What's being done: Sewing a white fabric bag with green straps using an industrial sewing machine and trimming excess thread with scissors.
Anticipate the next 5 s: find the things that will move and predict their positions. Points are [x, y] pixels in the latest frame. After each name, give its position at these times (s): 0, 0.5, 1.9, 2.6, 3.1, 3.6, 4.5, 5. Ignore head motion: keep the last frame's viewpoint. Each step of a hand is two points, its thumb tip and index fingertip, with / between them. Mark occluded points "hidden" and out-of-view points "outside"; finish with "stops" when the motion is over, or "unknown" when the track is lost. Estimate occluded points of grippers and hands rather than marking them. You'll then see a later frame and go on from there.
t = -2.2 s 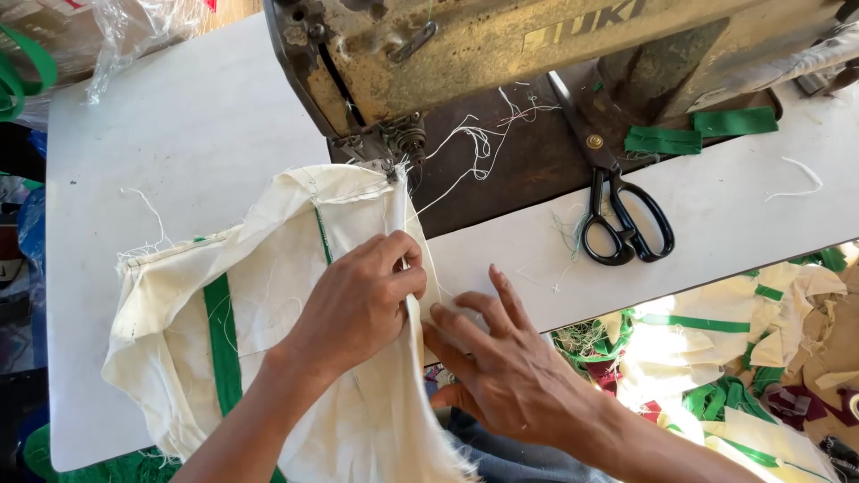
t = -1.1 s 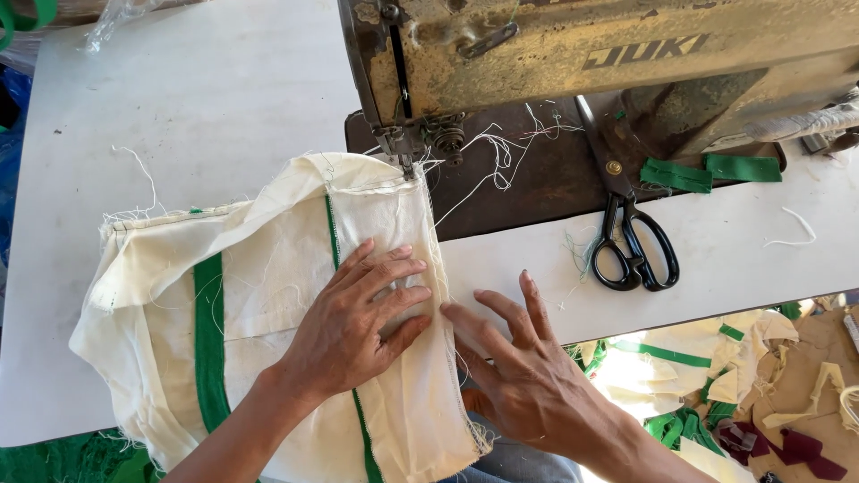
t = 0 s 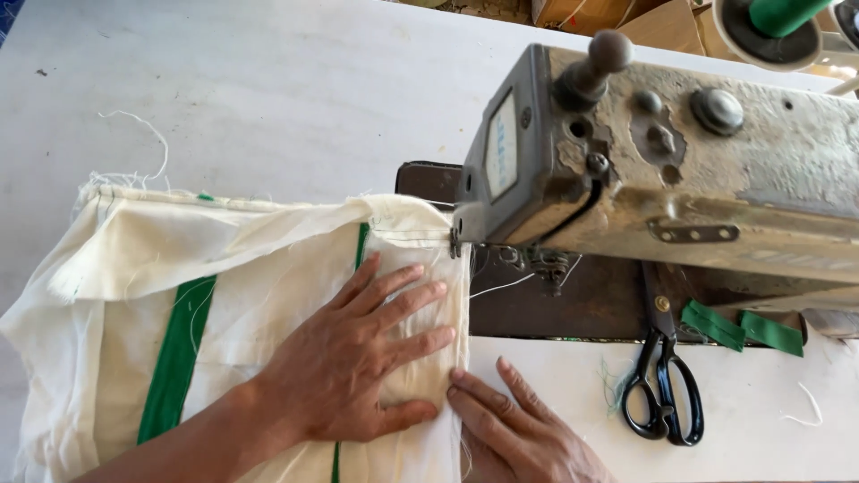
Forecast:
white fabric bag with green straps: [242, 356] [278, 283] [280, 280] [279, 288] [286, 291] [295, 303] [271, 284] [288, 178]
left hand: [442, 409]/[455, 336] [441, 319]/[455, 266] [435, 337]/[450, 280] [434, 408]/[451, 329] outside/[444, 436] [438, 468]/[446, 452] [430, 454]/[454, 386] [434, 327]/[457, 277]
right hand: [468, 433]/[451, 392] [474, 393]/[460, 322] [465, 361]/[463, 304] outside/[571, 480] outside/[458, 461] outside/[454, 461] outside/[447, 471] [473, 430]/[458, 338]

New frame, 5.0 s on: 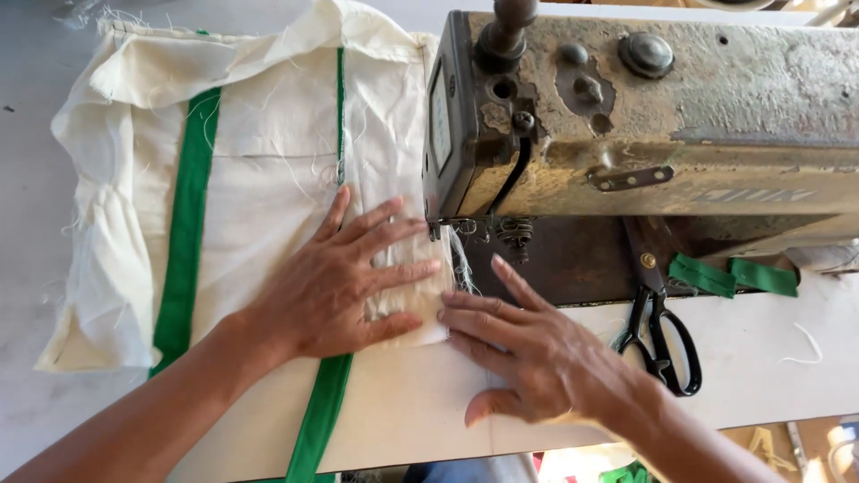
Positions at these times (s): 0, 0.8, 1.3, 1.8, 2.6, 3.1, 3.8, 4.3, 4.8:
white fabric bag with green straps: [255, 195] [258, 138] [257, 117] [265, 116] [255, 125] [203, 210] [111, 345] [138, 368] [108, 338]
black-handled tailor scissors: [651, 286] [651, 286] [651, 286] [651, 286] [651, 286] [651, 286] [656, 291] [661, 320] outside
left hand: [419, 322]/[438, 270] [397, 301]/[428, 276] [396, 284]/[424, 254] [394, 279]/[423, 246] [419, 193]/[423, 143] [389, 187]/[350, 126] [348, 335]/[307, 258] [337, 380]/[285, 288] [338, 383]/[266, 270]
right hand: [465, 417]/[444, 330] [457, 366]/[435, 271] [687, 321]/[747, 250] [735, 310]/[805, 267] [772, 324]/outside unknown

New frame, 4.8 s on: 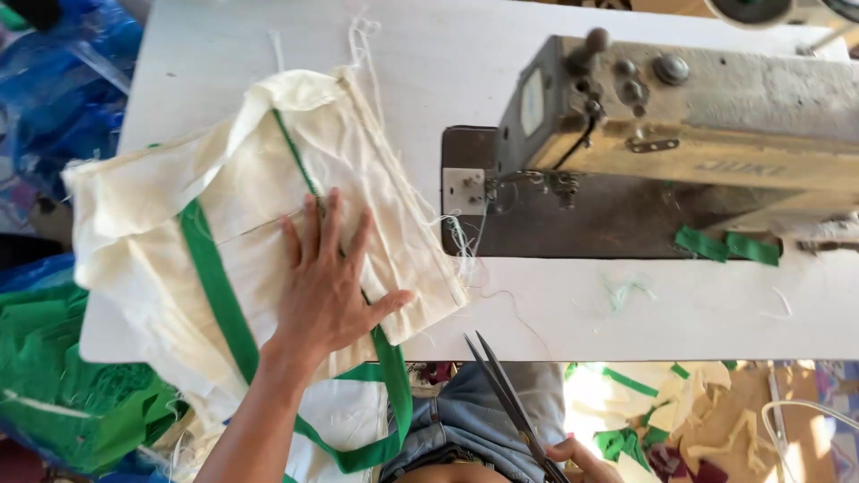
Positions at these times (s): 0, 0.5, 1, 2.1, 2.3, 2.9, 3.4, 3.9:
white fabric bag with green straps: [262, 241] [276, 242] [274, 236] [311, 275] [313, 284] [309, 279] [320, 290] [319, 299]
black-handled tailor scissors: [519, 419] [502, 365] [501, 364] [499, 399] [490, 386] stops
left hand: [413, 294]/[366, 205] [419, 304]/[370, 212] [418, 306]/[370, 211] [407, 278]/[379, 194] [414, 280]/[382, 203] [418, 287]/[382, 205] [431, 312]/[385, 221] [434, 326]/[387, 229]
right hand: [552, 448]/[546, 461] [484, 444]/[512, 366] [490, 440]/[511, 378] [484, 480]/[504, 423] [466, 456]/[491, 399] [477, 464]/[487, 418] [470, 456]/[485, 405] [485, 466]/[498, 412]

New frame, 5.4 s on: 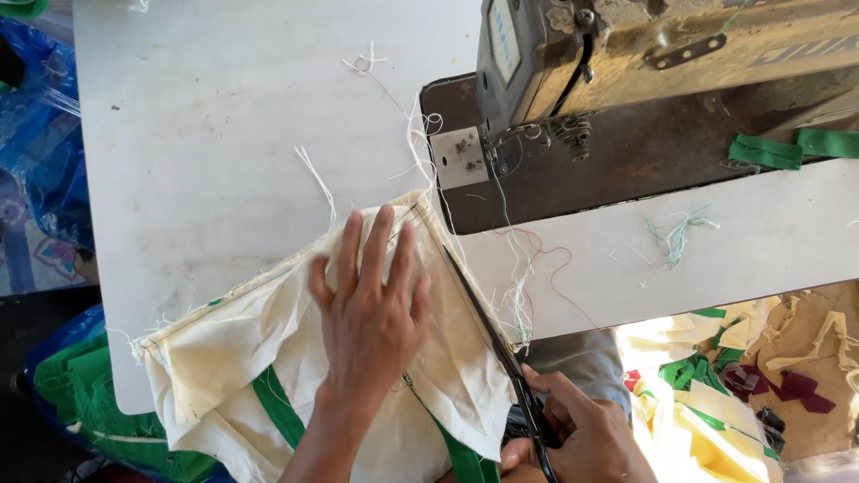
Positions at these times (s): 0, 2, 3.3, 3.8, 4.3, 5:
white fabric bag with green straps: [342, 369] [246, 251] [246, 251] [318, 279] [305, 267] [298, 266]
black-handled tailor scissors: [515, 373] [642, 394] hidden hidden [580, 390] [601, 421]
thin frayed strip of white fabric: [518, 315] [512, 275] hidden hidden hidden hidden
left hand: [423, 269]/[410, 225] [515, 243]/[472, 167] [508, 397]/[486, 373] [464, 354]/[444, 293] [449, 285]/[448, 298] [481, 329]/[467, 305]
right hand: [506, 447]/[524, 373] [663, 447]/[646, 427] unknown

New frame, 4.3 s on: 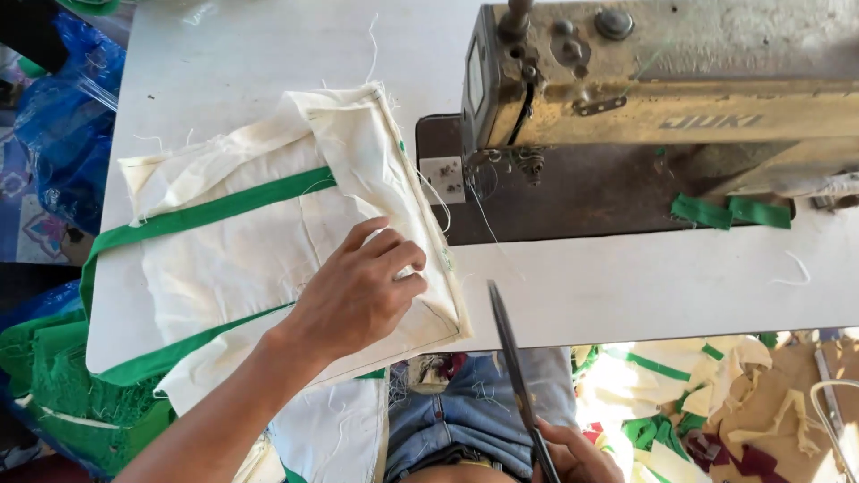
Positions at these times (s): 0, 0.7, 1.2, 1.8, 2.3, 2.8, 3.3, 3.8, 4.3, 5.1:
white fabric bag with green straps: [289, 241] [282, 242] [283, 236] [294, 255] [292, 260] [298, 268] [302, 276] [304, 289] [303, 294] [300, 304]
black-handled tailor scissors: [523, 402] [542, 439] [495, 404] [491, 400] [488, 412] [492, 424] [471, 380] [467, 386] stops
left hand: [413, 277]/[411, 290] [437, 324]/[428, 301] [437, 321]/[432, 307] [450, 349]/[440, 335] [445, 353]/[440, 346] [435, 363]/[438, 360] [436, 377]/[437, 374] [446, 403]/[437, 390] [401, 313]/[410, 290] [411, 286]/[416, 242]
right hand: [531, 474]/[534, 425] outside/[552, 455] [472, 476]/[508, 411] [467, 480]/[506, 406] [484, 467]/[497, 431] [492, 465]/[507, 462] [450, 444]/[481, 394] [452, 446]/[477, 394] [438, 439]/[468, 390] [447, 454]/[479, 388]

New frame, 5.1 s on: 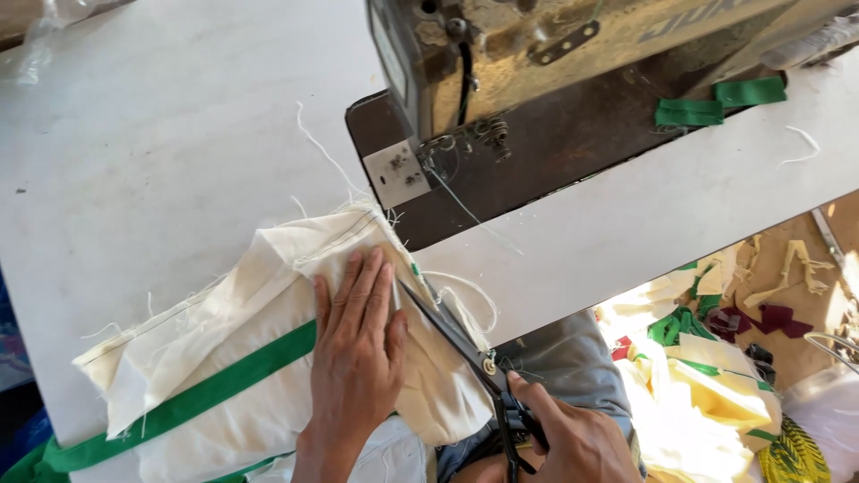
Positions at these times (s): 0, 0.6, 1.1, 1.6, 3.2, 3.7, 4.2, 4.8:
white fabric bag with green straps: [289, 376] [287, 386] [296, 398] [289, 411] [195, 303] [222, 348] [233, 329] [233, 322]
black-handled tailor scissors: [491, 378] [493, 384] [486, 378] [482, 368] hidden [487, 369] [545, 414] [527, 403]
left hand: [402, 312]/[390, 262] [408, 317]/[393, 267] [417, 337]/[405, 288] [434, 335]/[396, 275] [280, 189]/[286, 184] [423, 392]/[394, 354] [431, 340]/[424, 340] [429, 339]/[430, 336]
right hand: [499, 459]/[509, 377] [492, 450]/[503, 389] [471, 449]/[498, 386] [459, 447]/[490, 384] unknown

